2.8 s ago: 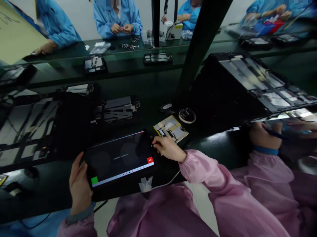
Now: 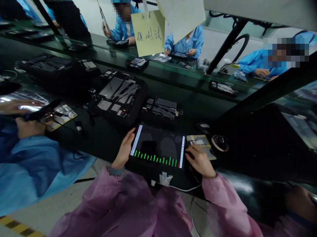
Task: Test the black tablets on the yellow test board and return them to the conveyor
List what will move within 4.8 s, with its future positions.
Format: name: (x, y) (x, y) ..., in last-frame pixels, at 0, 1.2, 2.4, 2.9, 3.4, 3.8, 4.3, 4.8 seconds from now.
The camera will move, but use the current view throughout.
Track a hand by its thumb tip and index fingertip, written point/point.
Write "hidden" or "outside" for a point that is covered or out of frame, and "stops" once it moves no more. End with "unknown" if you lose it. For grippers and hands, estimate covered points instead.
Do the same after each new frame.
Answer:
left hand: (135, 135)/(135, 129) (129, 131)/(139, 130) (132, 135)/(136, 133) unknown
right hand: (187, 153)/(185, 152) (154, 140)/(151, 143) (170, 152)/(174, 141) (205, 150)/(201, 144) (201, 146)/(197, 141) (207, 151)/(202, 146) (214, 178)/(206, 172) (206, 180)/(205, 180)

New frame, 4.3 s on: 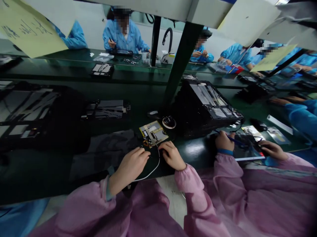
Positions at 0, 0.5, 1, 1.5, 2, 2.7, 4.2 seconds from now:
black tablet: (105, 155) (105, 155) (105, 155) (105, 155) (105, 155) (105, 155) (86, 162)
orange flex cable: (147, 144) (148, 144) (148, 145) (156, 151) hidden hidden (159, 145)
left hand: (148, 158)/(152, 157) (156, 159)/(156, 159) (156, 159)/(159, 159) (142, 148)/(144, 143) (139, 136)/(139, 136) (138, 134)/(139, 135) (75, 166)/(81, 161)
right hand: (165, 152)/(157, 150) (160, 157)/(159, 157) (160, 158)/(159, 159) (170, 145)/(167, 142) (151, 135)/(150, 133) (147, 135)/(147, 133) (138, 152)/(134, 152)

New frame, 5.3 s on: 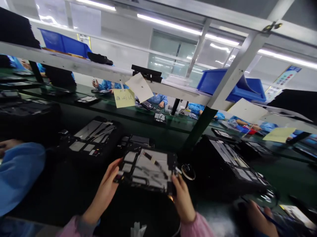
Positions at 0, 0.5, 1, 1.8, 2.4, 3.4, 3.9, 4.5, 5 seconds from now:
black tablet: (147, 170) (147, 126) (135, 127) stops
black tablet: (136, 142) (136, 142) (133, 155) (124, 190) (125, 191) (126, 190) (129, 201) (131, 202) (126, 201)
left hand: (118, 168)/(120, 161) (133, 162)/(135, 163) (131, 159)/(131, 157) (134, 217)/(137, 193) (107, 218)/(108, 197) (96, 217)/(96, 203) unknown
right hand: (173, 177)/(171, 172) (162, 129)/(162, 130) unknown

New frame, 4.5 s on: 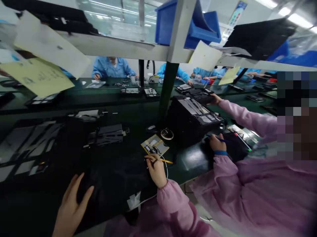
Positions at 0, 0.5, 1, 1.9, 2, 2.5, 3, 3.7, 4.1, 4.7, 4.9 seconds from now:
black tablet: (119, 182) (115, 184) (114, 182) (109, 174) stops
orange flex cable: (166, 161) (166, 161) (166, 161) (153, 158) stops
left hand: (86, 185)/(78, 175) (93, 208)/(88, 193) (91, 206)/(87, 191) (143, 186)/(147, 174) (143, 183)/(146, 173) (149, 149)/(150, 150) (144, 153)/(144, 154) stops
right hand: (147, 159)/(143, 159) (142, 166)/(136, 158) (146, 164)/(140, 162) (150, 149)/(149, 149) (151, 148)/(149, 148) (151, 142)/(149, 144) (153, 145)/(147, 141) (153, 145)/(147, 141) (152, 145)/(147, 141) (152, 153)/(148, 152) (151, 154)/(148, 153)

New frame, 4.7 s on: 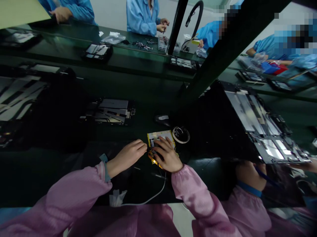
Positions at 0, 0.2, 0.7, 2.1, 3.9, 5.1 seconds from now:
orange flex cable: (155, 161) (155, 161) (155, 161) (156, 177) hidden (148, 160)
left hand: (145, 151)/(147, 152) (145, 152)/(147, 152) (145, 151)/(147, 152) (152, 178)/(155, 172) (144, 173)/(144, 166) (144, 164)/(142, 168)
right hand: (155, 155)/(152, 151) (154, 155)/(150, 151) (153, 156)/(148, 151) (169, 184)/(160, 178) (149, 170)/(147, 161) (151, 165)/(146, 165)

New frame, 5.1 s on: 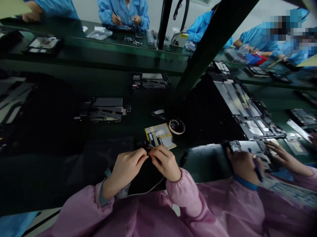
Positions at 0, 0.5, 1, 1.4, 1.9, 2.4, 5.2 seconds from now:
orange flex cable: (148, 152) (148, 152) (148, 152) (148, 153) (152, 156) (159, 152) hidden
left hand: (146, 155)/(144, 159) (145, 155)/(143, 158) (145, 155)/(146, 155) (145, 156)/(144, 160) (143, 160)/(143, 164) (114, 164)/(115, 153) outside
right hand: (152, 155)/(147, 156) (152, 156)/(147, 156) (152, 156)/(147, 156) (151, 155)/(147, 156) (164, 137)/(158, 135) (161, 133)/(157, 130) outside

